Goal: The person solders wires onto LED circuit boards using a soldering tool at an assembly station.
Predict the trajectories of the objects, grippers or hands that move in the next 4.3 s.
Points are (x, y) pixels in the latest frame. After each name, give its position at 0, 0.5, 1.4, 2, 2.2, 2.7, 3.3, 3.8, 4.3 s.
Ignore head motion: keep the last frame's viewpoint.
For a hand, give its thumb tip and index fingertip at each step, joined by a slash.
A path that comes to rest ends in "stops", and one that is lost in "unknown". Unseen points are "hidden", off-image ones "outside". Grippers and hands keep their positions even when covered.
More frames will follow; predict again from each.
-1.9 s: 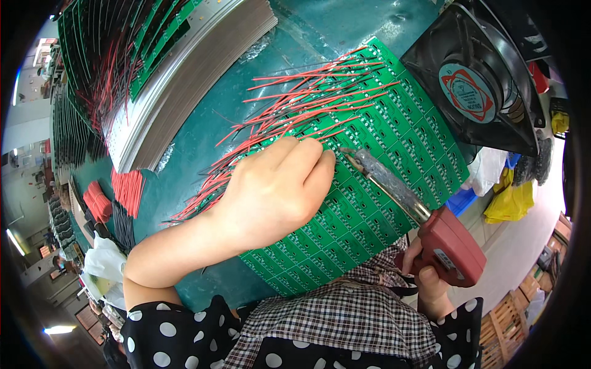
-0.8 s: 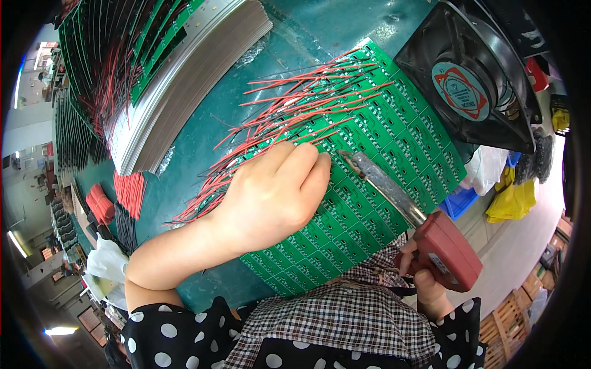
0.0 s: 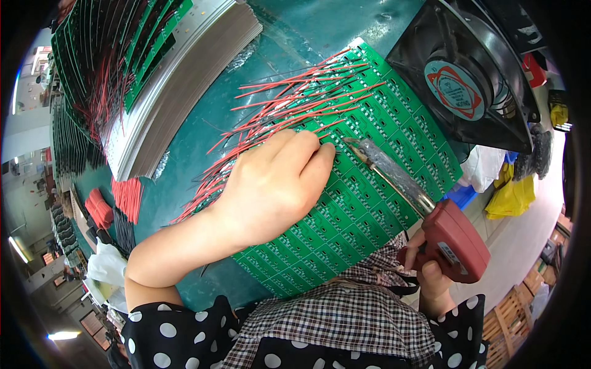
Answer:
red soldering gun: (440, 221) (437, 227) (447, 222) (459, 212) (460, 209) (455, 211) (448, 217) (438, 225) (459, 210)
small bunch of black wires: hidden (330, 145) (326, 142) (238, 83) (365, 122) (332, 127) (337, 135) (336, 139) (341, 134)
left hand: (308, 173)/(328, 147) (307, 171)/(329, 149) (315, 144)/(321, 135) (265, 81)/(277, 67) (326, 125)/(346, 106) (320, 154)/(331, 133) (324, 169)/(342, 141) (319, 169)/(340, 142) (329, 157)/(349, 134)
right hand: (430, 269)/(425, 216) (423, 271)/(421, 219) (431, 274)/(421, 224) (445, 263)/(438, 211) (446, 263)/(443, 209) (444, 261)/(439, 210) (439, 263)/(431, 209) (404, 261)/(425, 215) (448, 258)/(445, 203)

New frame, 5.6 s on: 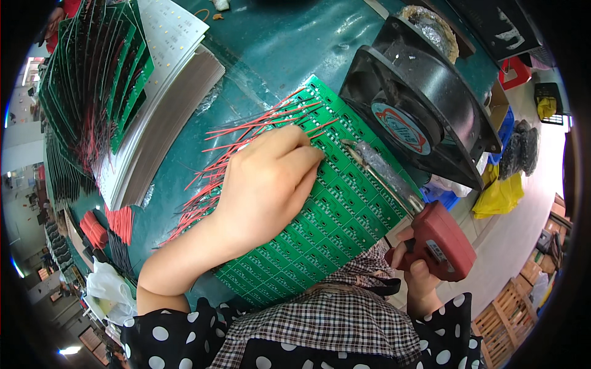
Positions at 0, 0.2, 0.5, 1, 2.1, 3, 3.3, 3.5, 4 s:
red soldering gun: (428, 221) (428, 220) (423, 222) (422, 223) (434, 229) (429, 216) (429, 209) (426, 207) (427, 215)
small bunch of black wires: (323, 157) (330, 147) (330, 145) (330, 144) hidden hidden hidden hidden hidden
single black wire: hidden hidden hidden hidden (130, 257) (325, 131) stops
left hand: (305, 167)/(314, 155) (313, 157)/(319, 148) (312, 153)/(317, 146) (314, 154)/(317, 146) (145, 258)/(141, 256) (331, 138)/(327, 130) stops
right hand: (412, 271)/(413, 217) (414, 268)/(414, 215) (412, 267)/(409, 216) (406, 270)/(410, 216) (423, 270)/(430, 234) (410, 262)/(419, 216) (409, 256)/(417, 211) (411, 253)/(415, 209) (407, 261)/(411, 219)

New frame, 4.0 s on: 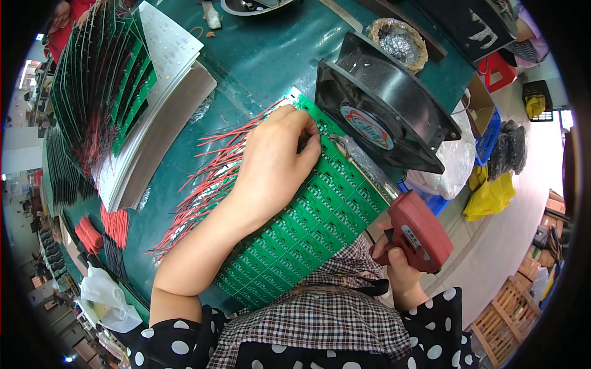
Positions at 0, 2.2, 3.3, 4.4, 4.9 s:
red soldering gun: (404, 210) hidden (470, 217) (446, 243) (317, 297)
small bunch of red wires: hidden hidden (123, 203) (173, 275) (259, 330)
left hand: (310, 141)/(306, 136) (147, 214)/(140, 215) (134, 205)/(133, 201) (160, 265)/(167, 258) (274, 333)/(288, 327)

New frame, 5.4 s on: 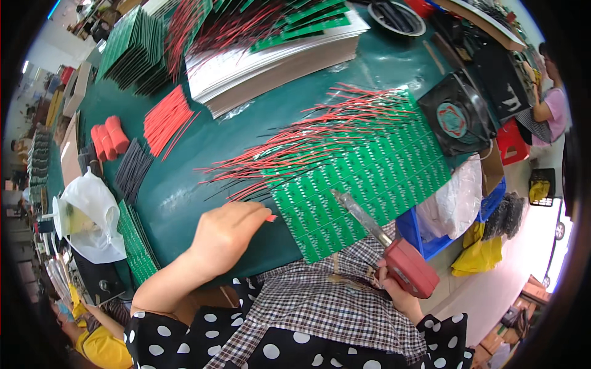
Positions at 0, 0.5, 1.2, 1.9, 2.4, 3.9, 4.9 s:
red soldering gun: (397, 254) (375, 256) (371, 255) (380, 247) stops
left hand: (255, 223)/(268, 212) (261, 226)/(272, 208) (261, 223)/(271, 205) (262, 219)/(272, 204) (261, 228)/(271, 211) (274, 216)/(284, 197) (273, 215)/(281, 198)
right hand: (371, 287)/(383, 254) (353, 285)/(361, 259) (352, 288)/(358, 256) (360, 282)/(364, 245) (363, 280)/(366, 244) (363, 280)/(366, 243) (361, 283)/(368, 240)

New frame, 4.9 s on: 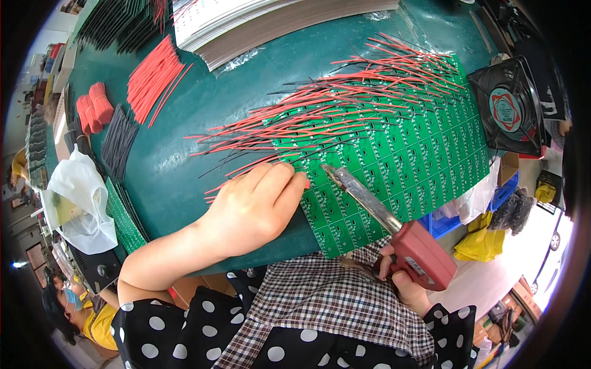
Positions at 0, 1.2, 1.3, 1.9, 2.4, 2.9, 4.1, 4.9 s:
red soldering gun: (407, 238) (412, 239) (416, 237) (415, 237) (420, 235) (425, 234) (423, 236) (434, 230)
small bunch of red wires: (259, 190) (269, 182) (270, 182) (284, 177) (284, 176) (300, 169) stops
left hand: (286, 198)/(298, 177) (297, 191)/(312, 170) (299, 189)/(314, 168) (311, 185)/(327, 164) (313, 183)/(326, 165) (330, 178)/(345, 157) stops
right hand: (381, 281)/(393, 229) (386, 277)/(396, 233) (390, 278)/(398, 230) (387, 273)/(391, 246) (389, 272)/(401, 234) (396, 269)/(405, 238) (394, 269)/(401, 239) (420, 267)/(417, 224)

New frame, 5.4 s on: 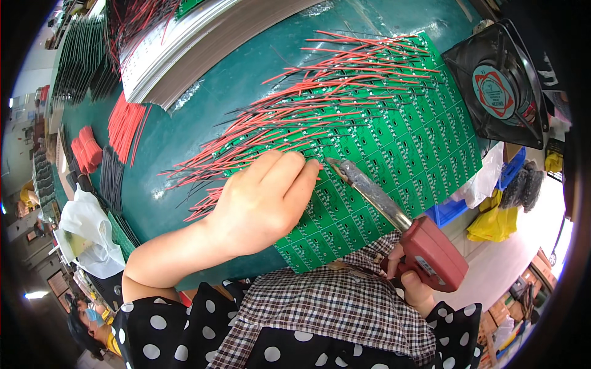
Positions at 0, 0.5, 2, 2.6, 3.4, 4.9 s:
red soldering gun: (418, 235) (410, 241) (428, 231) (438, 226) (442, 223) (456, 216)
small bunch of red wires: (263, 189) (263, 184) hidden (292, 173) (295, 172) (315, 153)
right hand: (390, 279)/(403, 229) (380, 273)/(388, 248) (402, 271)/(411, 224) (426, 265)/(422, 219) (429, 267)/(427, 216) (443, 261)/(438, 211)

